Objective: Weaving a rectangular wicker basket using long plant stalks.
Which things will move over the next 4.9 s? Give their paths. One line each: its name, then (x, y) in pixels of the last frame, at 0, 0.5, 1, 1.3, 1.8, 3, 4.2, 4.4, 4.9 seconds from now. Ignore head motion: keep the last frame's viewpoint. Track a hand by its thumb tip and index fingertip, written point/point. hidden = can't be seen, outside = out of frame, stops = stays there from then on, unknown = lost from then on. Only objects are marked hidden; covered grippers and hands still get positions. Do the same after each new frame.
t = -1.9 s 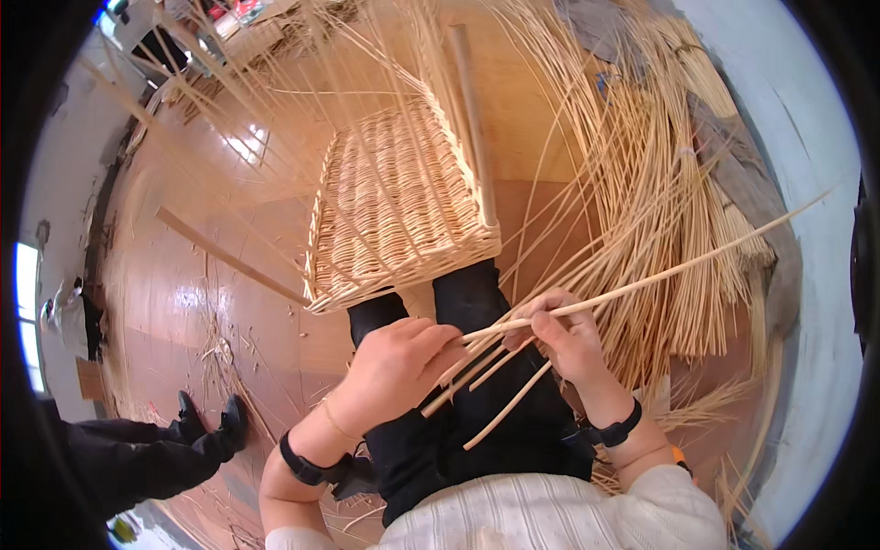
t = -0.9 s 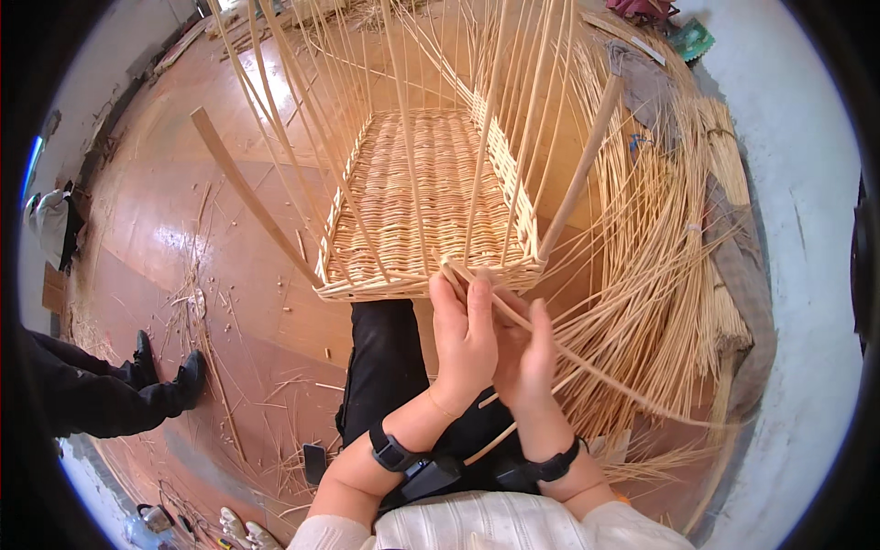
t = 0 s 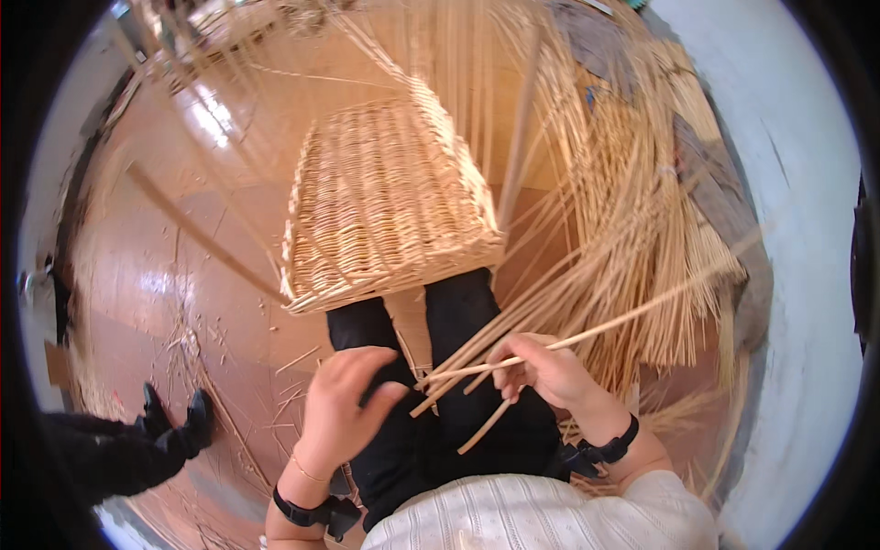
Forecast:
rectangular wicker basket: (385, 206) (385, 206) (385, 206) (385, 206) (378, 194) (384, 199) (359, 202) stops
long pale wicker stalk: (605, 326) (595, 336) (593, 341) (593, 341) hidden hidden hidden hidden hidden
long pale wicker stalk: (543, 296) (561, 302) (580, 310) (603, 254) (540, 268) (542, 257) (527, 240) (540, 333) (561, 310)
left hand: (390, 383)/(381, 356) (478, 357)/(466, 357) (478, 380)/(470, 387) (468, 382)/(454, 383) (326, 304)/(315, 291) (385, 290)/(366, 283) (347, 266)/(329, 285) (349, 260)/(329, 281) (330, 266)/(327, 267)
right hand: (519, 336)/(495, 363) (532, 388)/(522, 421) (582, 303)/(577, 296) (589, 269)/(587, 247) (526, 259)/(530, 252) (483, 271)/(503, 255) (497, 269)/(472, 268) (423, 342)/(406, 335) (463, 313)/(441, 308)

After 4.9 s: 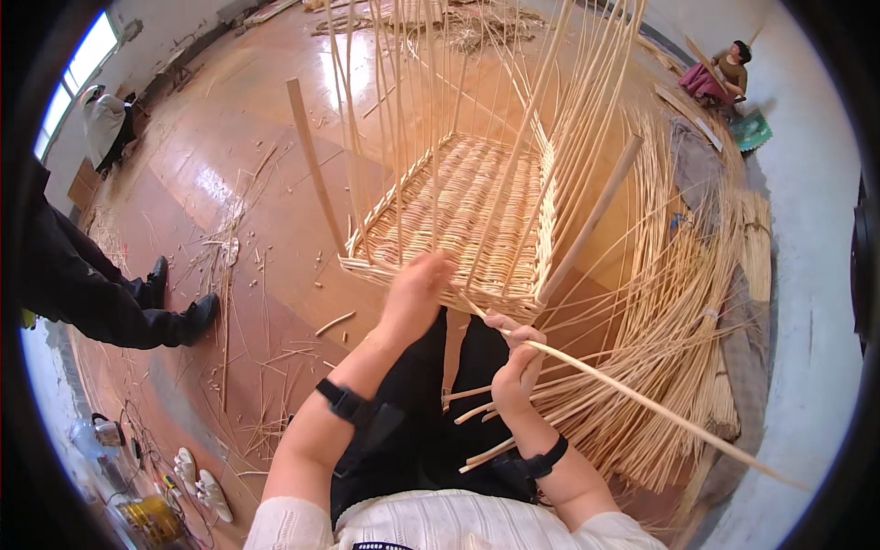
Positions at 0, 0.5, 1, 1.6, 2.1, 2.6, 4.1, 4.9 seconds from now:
rectangular wicker basket: (461, 220) (459, 225) (452, 219) (461, 223) (492, 229) (485, 231) (460, 223) (474, 220)
long pale wicker stalk: (598, 374) (578, 328) (546, 174) (620, 342) (627, 367) (599, 369) (610, 364) (560, 264)
left hand: (437, 258)/(431, 258) (491, 292)/(470, 286) (495, 280)/(472, 288) (494, 289)/(470, 292) (517, 295)/(481, 298) (425, 231)/(406, 224) (503, 271)/(493, 276) (494, 309)/(493, 288)
right hand: (529, 344)/(512, 333) (586, 332)/(599, 325) (540, 197)/(558, 134) (623, 332)/(620, 315) (621, 364)/(623, 339) (545, 331)/(548, 322) (522, 317)/(518, 313) (524, 277)/(518, 285)

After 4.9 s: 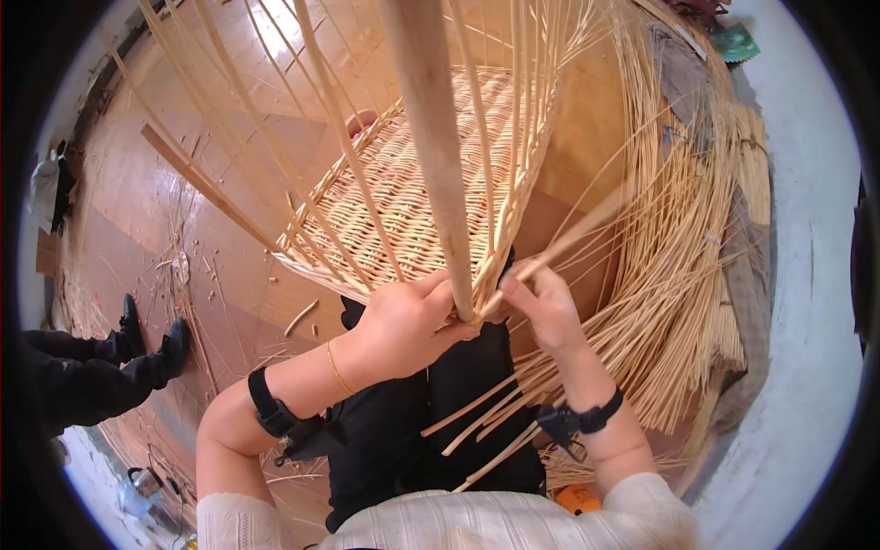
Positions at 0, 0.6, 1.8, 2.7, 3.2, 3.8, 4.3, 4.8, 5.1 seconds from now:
rectangular wicker basket: (419, 199) (426, 226) (395, 245) (389, 240) (371, 230) (382, 224) (358, 253) (367, 232) (363, 234)
long pale wicker stalk: (557, 250) (513, 230) (519, 235) (456, 254) (365, 219) (521, 233) (470, 244) (533, 245) (309, 130)
left hand: (468, 332)/(462, 303) (346, 357)/(332, 348) (327, 337)/(312, 331) (333, 307)/(325, 301) (333, 290)/(322, 304) (344, 283)/(324, 295) (283, 286)/(273, 300) (358, 275)/(342, 274) (359, 255)/(348, 272)
right hand: (507, 275)/(499, 281) (410, 289)/(400, 298) (468, 243)/(466, 229) (407, 272)/(408, 257) (353, 232)/(320, 196) (491, 229)/(493, 213) (441, 254)/(437, 237) (477, 250)/(492, 243) (283, 134)/(261, 86)

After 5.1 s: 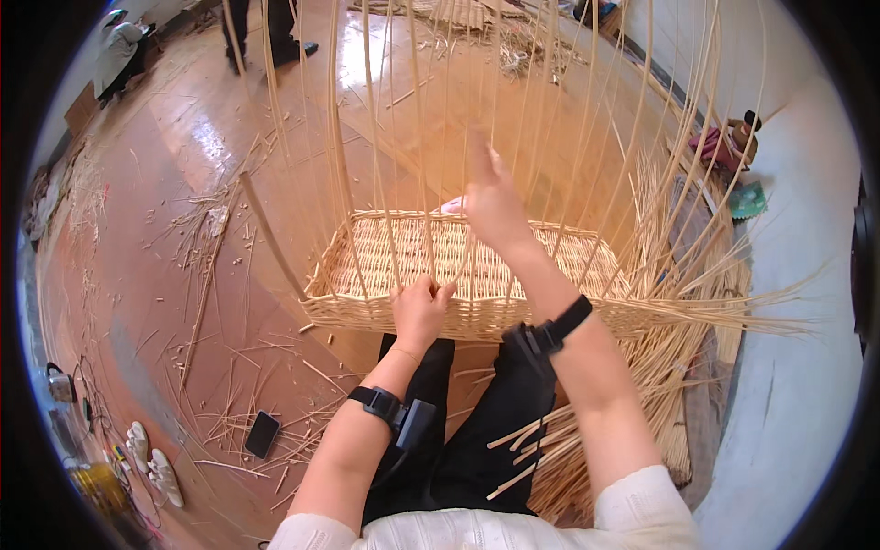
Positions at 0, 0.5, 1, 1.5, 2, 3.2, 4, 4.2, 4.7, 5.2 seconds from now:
rectangular wicker basket: (461, 272) (461, 271) (446, 273) (432, 269) (440, 272) (448, 277) (465, 270) (462, 270) (431, 264) (428, 241)
long pale wicker stalk: (478, 186) (591, 307) (560, 306) (494, 262) (608, 297) hidden hidden hidden hidden hidden
left hand: (453, 286)/(434, 296) (461, 280)/(432, 286) (405, 261)/(389, 259) (458, 287)/(445, 293) (464, 280)/(437, 290) (518, 288)/(505, 296) (527, 232)/(530, 254) (388, 286)/(389, 282) (263, 321)/(263, 323) (409, 426)/(402, 422)
right hand: (477, 181)/(482, 142) (584, 306)/(604, 293) (537, 302)/(538, 293) (517, 232)/(513, 193) (606, 301)/(626, 285) (613, 255)/(643, 222) (571, 285)/(601, 243) (580, 287)/(604, 239) (589, 296)/(611, 243) (589, 430)/(599, 417)

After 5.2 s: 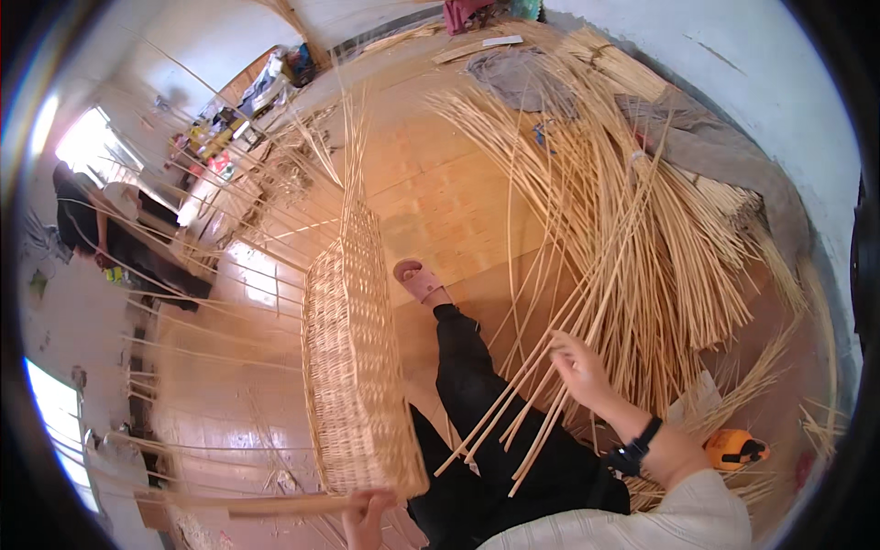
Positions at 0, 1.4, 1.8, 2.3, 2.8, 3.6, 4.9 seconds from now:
rectangular wicker basket: (355, 364) (390, 327) (390, 327) (390, 327) (390, 327) (390, 327) (399, 321)
yellow tape measure: hidden (626, 465) (491, 433) (365, 229) (390, 191) (489, 329) (408, 403)
left hand: (382, 493)/(386, 492) (388, 438)/(391, 438) (476, 430)/(484, 421) (210, 394)/(214, 390) (215, 385)/(217, 379) (321, 431)/(319, 427) (370, 400)/(373, 416)
right hand: (554, 357)/(553, 335) (621, 454)/(617, 455) (504, 447)/(495, 441) (387, 216)/(385, 206) (384, 194)/(387, 188) (477, 336)/(482, 332) (372, 379)/(394, 379)

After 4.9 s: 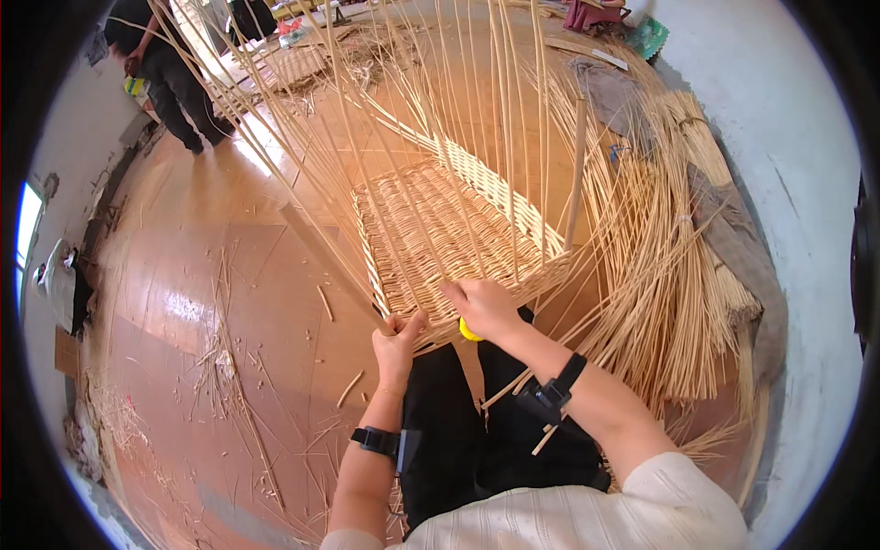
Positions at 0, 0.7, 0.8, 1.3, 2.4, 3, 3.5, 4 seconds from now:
rectangular wicker basket: (451, 245) (447, 248) (453, 249) (432, 246) stops
yellow tape measure: (470, 329) (486, 344) (567, 329) (591, 263) (600, 314) (562, 389) (618, 128) (603, 129)
left hand: (422, 311)/(416, 331) (405, 312)/(405, 324) (397, 312)/(392, 328) (387, 335)/(371, 346) (387, 324)/(382, 325) (482, 373)/(480, 370) (259, 184)/(266, 189) (254, 192)/(258, 203)
right hand: (445, 289)/(461, 299) (456, 302)/(460, 299) (526, 299)/(525, 296) (554, 280)/(544, 276) (566, 305)/(566, 253) (532, 410)/(477, 328) (600, 132)/(598, 127) (585, 125)/(587, 124)

